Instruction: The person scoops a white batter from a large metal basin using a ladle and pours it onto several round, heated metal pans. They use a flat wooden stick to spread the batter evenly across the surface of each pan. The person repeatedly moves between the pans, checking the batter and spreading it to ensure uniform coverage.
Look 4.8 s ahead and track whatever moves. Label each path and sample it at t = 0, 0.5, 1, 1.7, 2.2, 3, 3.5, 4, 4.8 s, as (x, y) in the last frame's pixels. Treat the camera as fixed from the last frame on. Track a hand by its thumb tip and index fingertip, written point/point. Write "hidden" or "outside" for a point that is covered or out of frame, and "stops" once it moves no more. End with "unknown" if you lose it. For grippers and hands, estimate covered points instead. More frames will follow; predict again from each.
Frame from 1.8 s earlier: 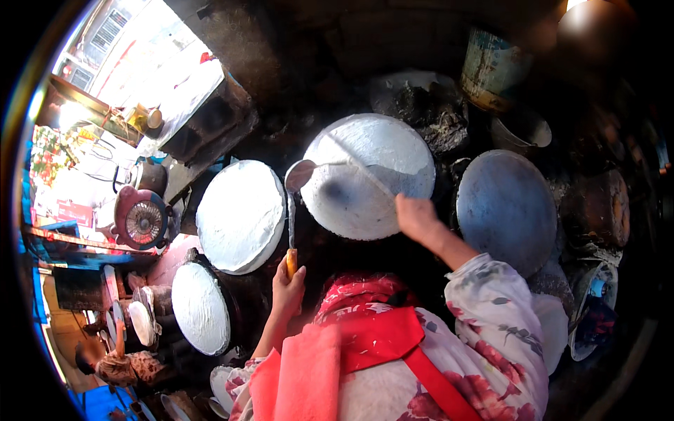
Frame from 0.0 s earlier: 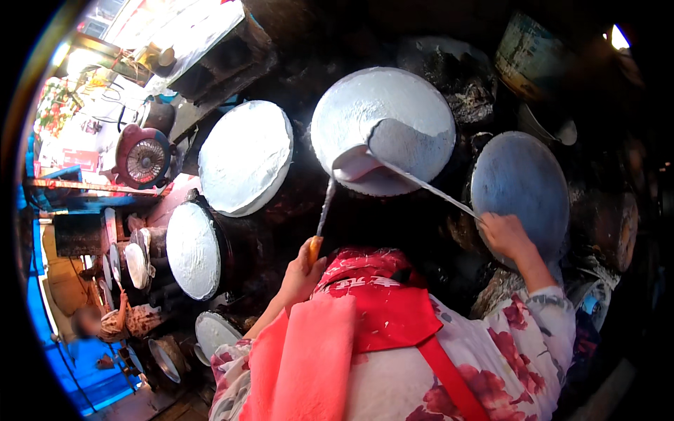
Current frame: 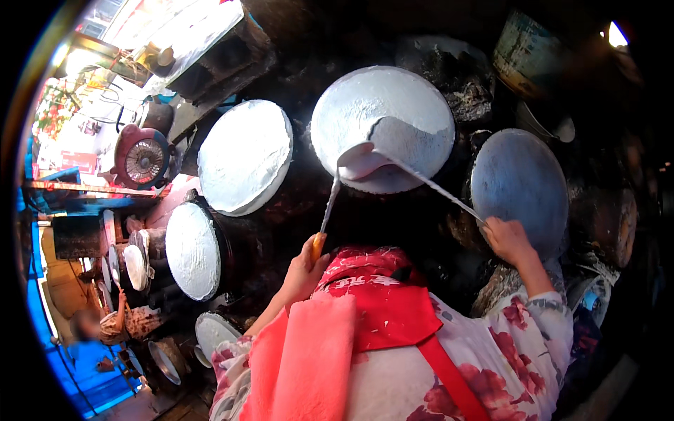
metal ladle with orange handle: (333, 196) (286, 180) (294, 189) (315, 185) (317, 181) (321, 175) (324, 179) (282, 168) (190, 253)
flat wooden spreading stick: (433, 185) (379, 192) (421, 183) (439, 159) (453, 155) (421, 146) (364, 168) (422, 115) (374, 153)
left hand: (326, 257)/(318, 234) (291, 235)/(285, 215) (296, 239)/(295, 222) (312, 227)/(314, 219) (313, 220)/(315, 214) (319, 212)/(321, 206) (322, 206)/(328, 204) (267, 203)/(286, 195) (188, 283)/(199, 267)
right hand: (485, 228)/(489, 227) (390, 229)/(388, 235) (425, 227)/(422, 231) (444, 203)/(446, 208) (447, 201)/(450, 205) (428, 196)/(431, 198) (368, 211)/(374, 212) (425, 169)/(427, 170) (393, 198)/(402, 199)

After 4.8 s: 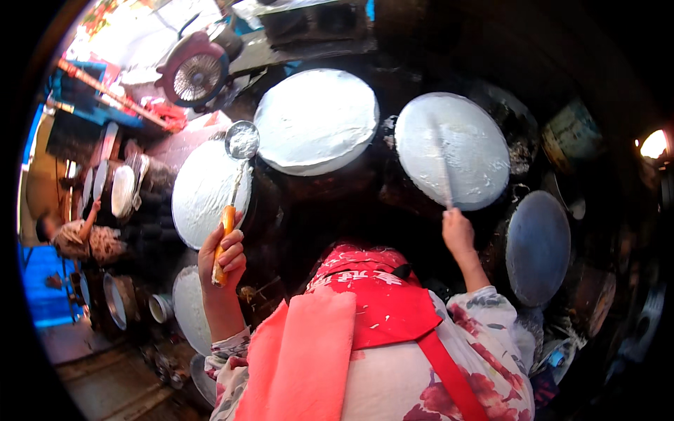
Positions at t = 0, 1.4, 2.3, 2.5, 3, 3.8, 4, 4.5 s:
metal ladle with orange handle: (235, 192) (295, 191) (469, 256) (459, 259) (277, 337) (254, 382) (259, 394) outside
flat wooden spreading stick: (442, 168) (633, 219) (512, 404) (553, 386) (357, 289) (310, 352) (298, 350) (272, 363)
thin round flatbread: (316, 121) (546, 209) (501, 355) (501, 355) hidden hidden hidden hidden
left hand: (217, 226)/(239, 212) (260, 221)/(283, 217) (444, 266)/(446, 269) (429, 280)/(435, 282) (289, 381)/(293, 360) (267, 393)/(264, 392) (269, 403)/(274, 398) outside
right hand: (445, 213)/(451, 216) (616, 212)/(615, 210) (487, 397)/(484, 398) (518, 392)/(516, 394) (405, 309)/(412, 304) (346, 357)/(352, 351) (333, 356)/(339, 349) (308, 358)/(314, 350)

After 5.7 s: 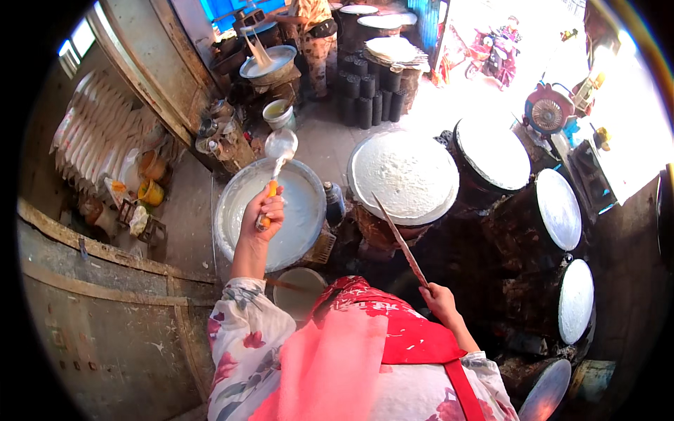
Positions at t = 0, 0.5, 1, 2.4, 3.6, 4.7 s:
metal ladle with orange handle: (277, 171) (265, 164) (277, 207) (267, 229) (265, 229) (261, 228)
flat wooden spreading stick: (402, 244) (406, 235) (395, 236) (388, 236) (348, 233) (338, 247)
left hand: (265, 185)/(279, 187) (275, 191)/(281, 192) (272, 217)/(284, 219) (269, 231)/(274, 233) (267, 230)/(271, 233) (263, 231)/(269, 236)
right hand: (422, 288)/(428, 293) (421, 282)/(427, 289) (412, 281)/(417, 287) (408, 284)/(409, 288) (377, 258)/(386, 259) (368, 271)/(376, 272)

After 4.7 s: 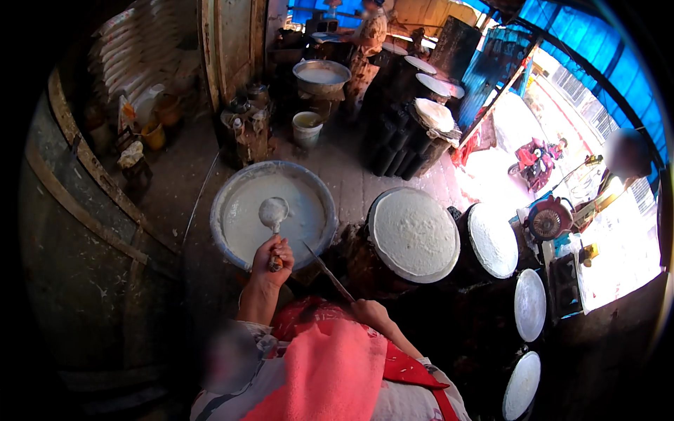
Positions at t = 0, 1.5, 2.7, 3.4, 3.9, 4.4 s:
metal ladle with orange handle: (276, 229) (311, 206) (545, 392) (557, 283) (550, 268) (560, 302)
flat wooden spreading stick: (331, 276) (369, 258) outside (524, 350) (521, 330) (526, 337)
left hand: (276, 234)/(281, 240) (302, 224)/(314, 228) (543, 379)/(537, 392) (547, 285)/(547, 294) (538, 268)/(544, 277) (554, 300)/(549, 307)
right hand: (352, 308)/(358, 311) (377, 302)/(376, 309) (468, 420)/(462, 420) (504, 366)/(499, 366) (505, 345)/(500, 344) (511, 343)/(505, 343)

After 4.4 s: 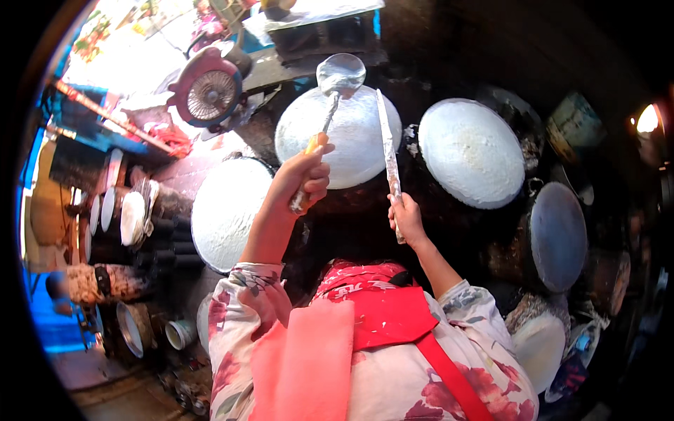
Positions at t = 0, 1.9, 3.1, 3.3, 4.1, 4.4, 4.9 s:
metal ladle with orange handle: (326, 121) (281, 145) (274, 188) (272, 196) (277, 207) (306, 215) (265, 207)
flat wooden spreading stick: (390, 158) (337, 126) (348, 110) (330, 138) (331, 139) (382, 157) (334, 184)
left hand: (317, 149)/(334, 149) (294, 184)/(275, 163) (300, 224)/(289, 220) (298, 227)/(291, 225) (302, 237)/(293, 233) (325, 263)/(306, 249) (287, 249)/(276, 236)
right hand: (392, 196)/(390, 204) (372, 153)/(372, 155) (382, 123)/(381, 124) (381, 145)/(378, 144) (384, 138)/(383, 137) (441, 164)/(441, 161) (364, 215)/(367, 219)

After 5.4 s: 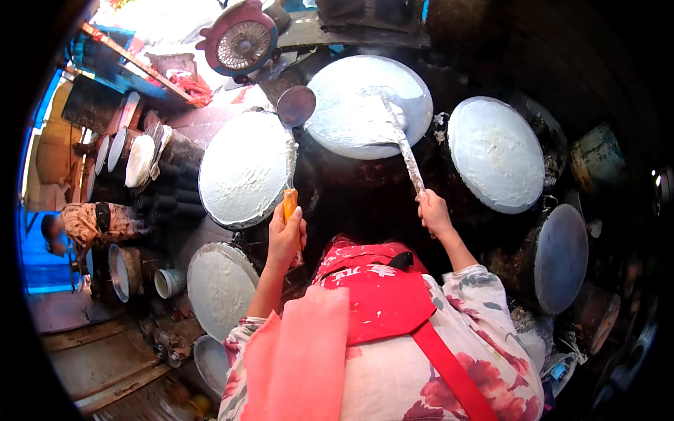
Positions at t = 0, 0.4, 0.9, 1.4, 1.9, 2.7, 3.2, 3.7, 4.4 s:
metal ladle with orange handle: (291, 166) (300, 157) (305, 160) (311, 155) (318, 151) (316, 138) (325, 134) (299, 134) (268, 168)
flat wooden spreading stick: (406, 152) (407, 155) (406, 154) (386, 107) (428, 94) (422, 132) (368, 132) (380, 80) hidden
left hand: (298, 209)/(297, 200) (305, 196)/(307, 191) (308, 195)/(312, 189) unknown
right hand: (422, 193)/(419, 200) (424, 195)/(423, 200) (430, 193)/(432, 198) (408, 137)/(409, 139) (433, 136)/(435, 140) (430, 170)/(435, 172) (380, 165)/(385, 167) (404, 124)/(406, 127) (399, 153)/(403, 158)

